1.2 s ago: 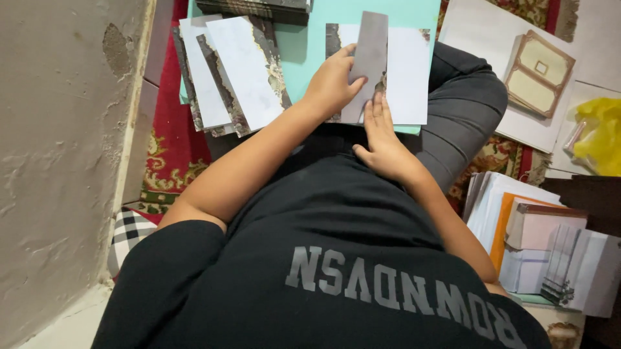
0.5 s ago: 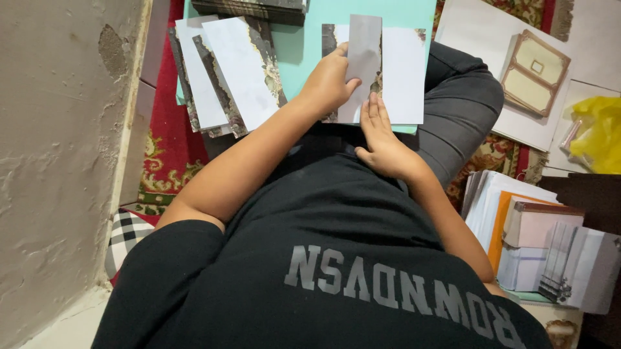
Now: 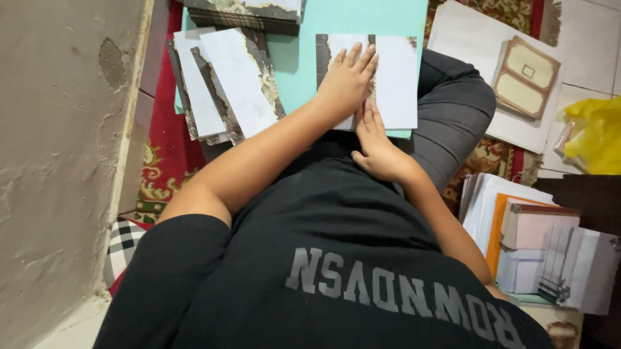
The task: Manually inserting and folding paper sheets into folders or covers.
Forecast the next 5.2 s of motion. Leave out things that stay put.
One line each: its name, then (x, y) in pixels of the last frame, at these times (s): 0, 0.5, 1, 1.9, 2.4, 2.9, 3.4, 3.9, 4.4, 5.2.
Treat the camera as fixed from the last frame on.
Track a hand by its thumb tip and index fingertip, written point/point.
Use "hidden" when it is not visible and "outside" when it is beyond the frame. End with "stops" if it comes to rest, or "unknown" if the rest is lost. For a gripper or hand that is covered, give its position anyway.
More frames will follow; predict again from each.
folded white card with dark marbled edges: (350, 81) (347, 82) (348, 85) (351, 82) (353, 83) (351, 82) (343, 91) (297, 65) (250, 88) (261, 79)
bunch of folded white cards with dark marbled edges: (228, 85) (228, 85) (228, 85) (228, 85) (228, 85) (228, 85) (228, 85) (228, 85) (228, 85) (267, 76)
left hand: (371, 81)/(374, 53) (368, 79)/(364, 47) (368, 79)/(366, 49) (369, 78)/(369, 48) (370, 71)/(376, 38) (372, 66)/(375, 34) (360, 150)/(374, 92) (326, 130)/(340, 107) (229, 91)/(181, 52) (267, 102)/(235, 61)
right hand: (359, 155)/(357, 111) (372, 112)/(372, 81) (373, 75)/(376, 44) (381, 115)/(383, 82) (381, 120)/(383, 87) (378, 101)/(383, 70) (388, 99)/(398, 73) (376, 103)/(397, 76) (300, 107)/(296, 79) (285, 100)/(290, 64)

